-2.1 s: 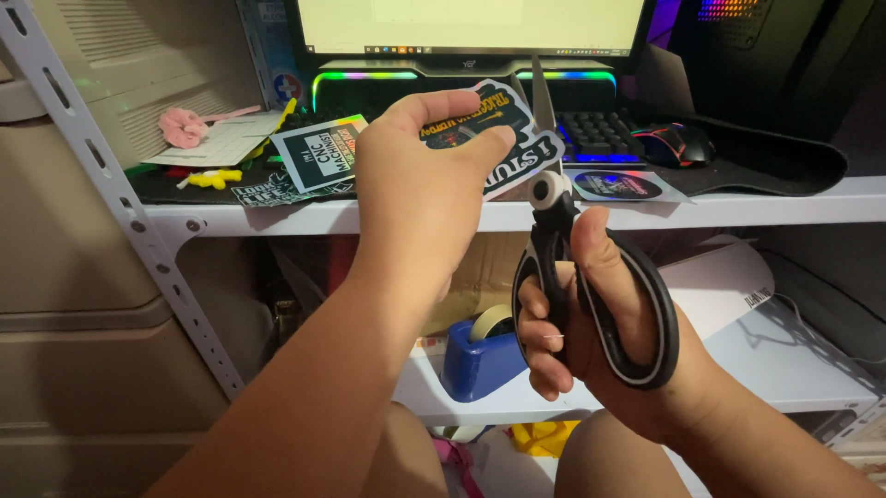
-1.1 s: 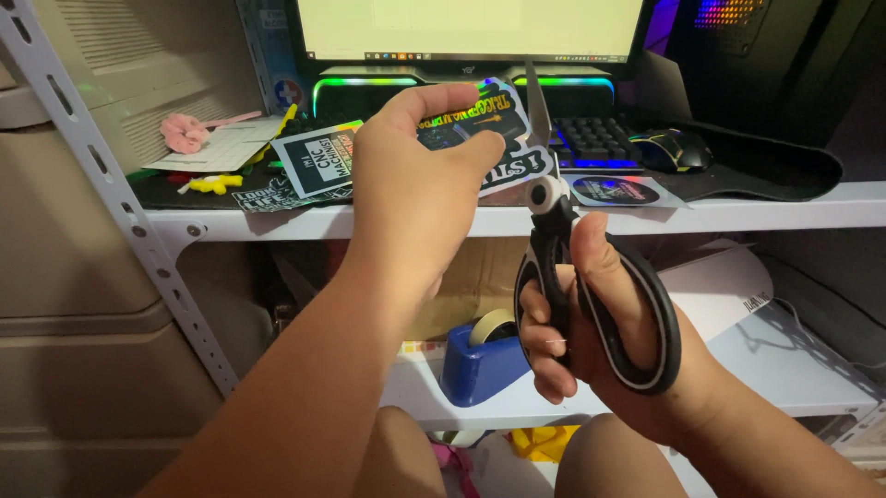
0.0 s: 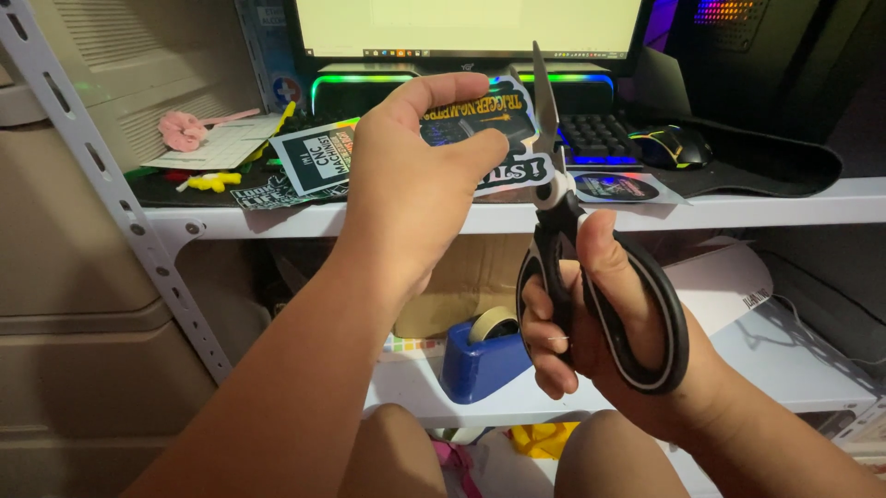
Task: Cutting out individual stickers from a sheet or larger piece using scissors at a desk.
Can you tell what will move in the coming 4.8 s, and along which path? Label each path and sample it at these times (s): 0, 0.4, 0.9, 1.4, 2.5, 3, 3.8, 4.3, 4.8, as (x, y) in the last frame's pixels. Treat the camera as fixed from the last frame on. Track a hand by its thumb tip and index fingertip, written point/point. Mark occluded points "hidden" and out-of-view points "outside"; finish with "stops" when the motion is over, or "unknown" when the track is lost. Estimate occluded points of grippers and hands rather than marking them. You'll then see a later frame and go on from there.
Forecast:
"I Study Triggernometry" sticker: (482, 137) (487, 139) (479, 138) (478, 142) (505, 156) (514, 160) (502, 156) (500, 156) (484, 146)
left hand: (489, 147)/(489, 90) (493, 150)/(495, 92) (487, 152)/(493, 94) (481, 156)/(493, 93) (508, 119)/(503, 106) (512, 133)/(511, 117) (502, 132)/(496, 111) (503, 133)/(497, 114) (487, 121)/(482, 107)
right hand: (604, 216)/(548, 321) (607, 216)/(538, 321) (604, 222)/(542, 327) (605, 220)/(546, 323) (602, 209)/(543, 313) (623, 204)/(546, 314) (610, 207)/(546, 317) stops

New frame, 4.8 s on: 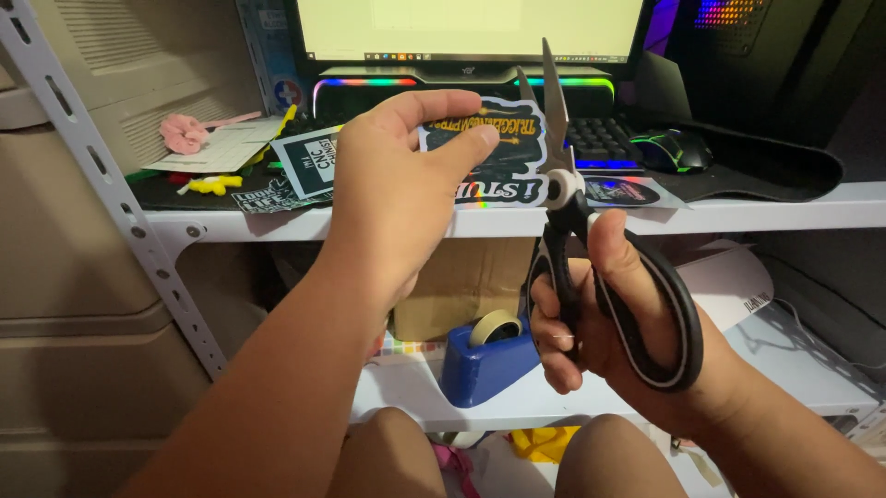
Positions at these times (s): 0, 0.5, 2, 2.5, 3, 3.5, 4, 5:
"I Study Triggernometry" sticker: (485, 152) (478, 151) (476, 148) (480, 149) (472, 142) (470, 138) (468, 141) (497, 168)
left hand: (488, 127)/(483, 113) (483, 129)/(479, 109) (471, 122)/(467, 102) (477, 128)/(476, 105) (460, 118)/(457, 102) (460, 115)/(460, 95) (459, 119)/(456, 96) (495, 159)/(471, 108)
right hand: (613, 219)/(547, 325) (613, 215)/(555, 322) (608, 222)/(556, 330) (612, 211)/(550, 322) (611, 224)/(557, 329) (611, 226)/(554, 331) (611, 234)/(556, 337) (622, 215)/(565, 322)

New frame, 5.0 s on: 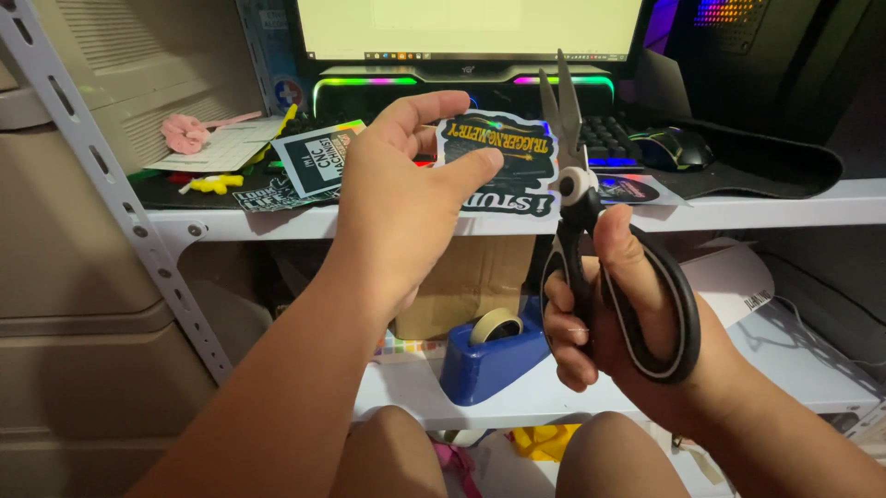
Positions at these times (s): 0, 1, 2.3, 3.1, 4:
black and white scissors: (580, 217) (580, 222) (566, 250) (652, 165) (678, 177)
"I Study Triggernometry" sticker: (496, 165) (494, 163) (457, 150) (503, 215) (529, 205)
left hand: (493, 155)/(470, 105) (491, 152)/(481, 99) (445, 123)/(431, 99) (509, 176)/(475, 152) (510, 205)/(501, 171)
right hand: (620, 210)/(564, 318) (618, 220)/(569, 331) (606, 251)/(567, 350) (551, 239)/(582, 219) (575, 223)/(590, 221)

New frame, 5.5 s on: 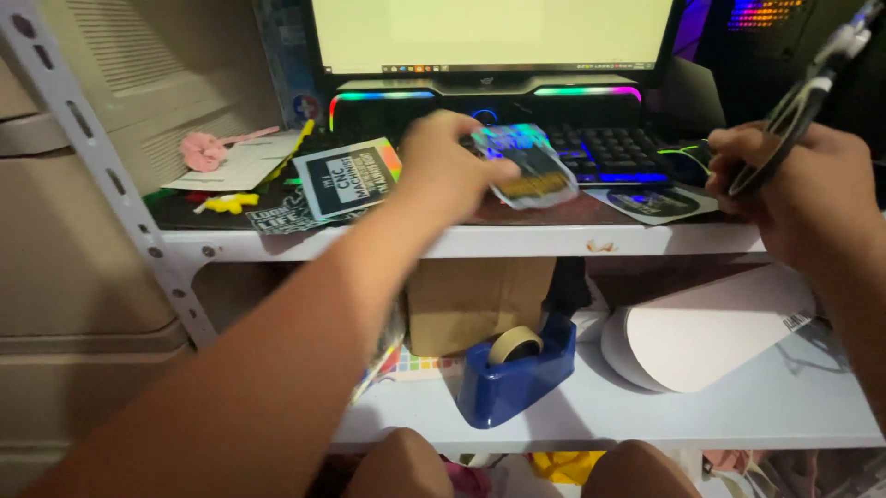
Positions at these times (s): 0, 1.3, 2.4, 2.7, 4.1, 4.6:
black and white scissors: (807, 100) (733, 114) (677, 122) (678, 127) (738, 94) (721, 78)
"I Study Triggernometry" sticker: (526, 166) (526, 200) stops
rectangular "CNC Machinist" sticker: (349, 180) hidden (364, 140) (347, 56) (560, 100) (564, 109)
left hand: (515, 172)/(477, 130) (418, 103)/(412, 107) (375, 167)/(311, 118) (342, 114)/(263, 21) (592, 207)/(547, 97) (587, 173)/(540, 109)
right hand: (713, 133)/(718, 150) (682, 154)/(694, 163) (653, 165)/(681, 173) (652, 177)/(680, 185) (704, 90)/(678, 141) (650, 119)/(634, 139)

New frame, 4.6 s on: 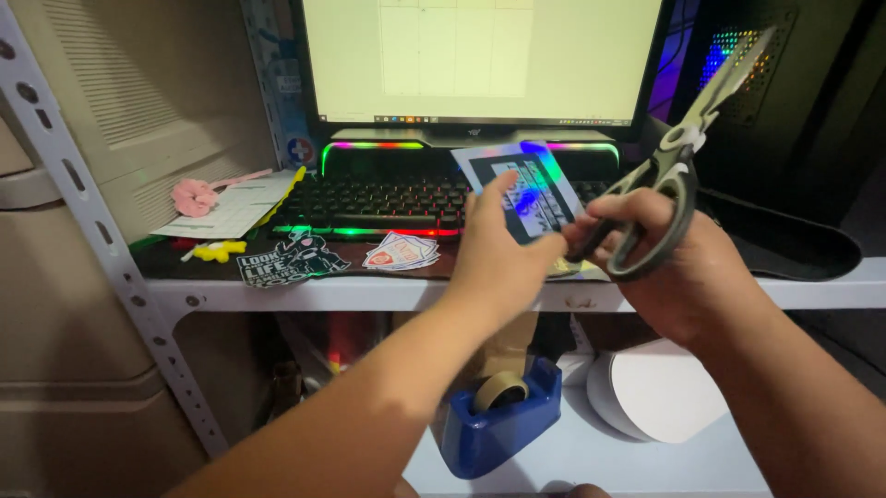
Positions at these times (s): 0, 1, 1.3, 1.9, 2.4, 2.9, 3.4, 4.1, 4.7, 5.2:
black and white scissors: (670, 166) (526, 302) (532, 326) (524, 330) stops
rectangular "CNC Machinist" sticker: (523, 196) (395, 195) (390, 198) (416, 199) (432, 210) (438, 209) (436, 207) (438, 204) stops
left hand: (554, 240)/(512, 175) (437, 223)/(380, 175) (435, 229)/(379, 168) (455, 246)/(433, 196) (458, 253)/(445, 204) (462, 255)/(447, 203) (461, 255)/(446, 201) stops
right hand: (608, 198)/(595, 213) (505, 315)/(488, 367) (531, 337)/(500, 398) (524, 337)/(502, 402) (534, 347)/(510, 418) (534, 346)/(517, 420) (530, 345)/(514, 415) (535, 347)/(515, 422) stops

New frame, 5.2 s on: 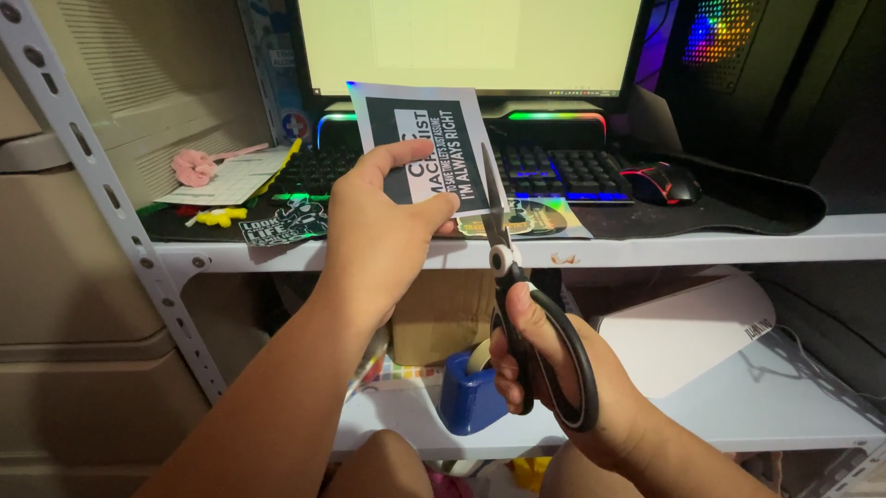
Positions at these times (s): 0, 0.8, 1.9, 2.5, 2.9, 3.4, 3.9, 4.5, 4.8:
black and white scissors: (508, 278) (505, 284) (512, 274) (523, 254) (520, 257) (530, 255) (608, 216) (663, 191) (609, 198)
rectangular "CNC Machinist" sticker: (424, 152) (421, 156) (440, 161) (459, 170) (462, 176) (449, 170) (455, 204) (502, 184) (500, 167)
left hand: (448, 198)/(434, 148) (447, 201)/(432, 152) (461, 214)/(448, 161) (480, 226)/(471, 173) (480, 236)/(471, 179) (455, 213)/(417, 163) (422, 217)/(411, 130) (509, 224)/(513, 205) (490, 177)/(452, 224)
right hand: (519, 284)/(500, 358) (505, 293)/(504, 370) (510, 279)/(511, 358) (521, 255)/(511, 336) (519, 253)/(520, 347) (521, 258)/(517, 330) (573, 232)/(553, 274) (579, 226)/(587, 230) (528, 260)/(545, 266)

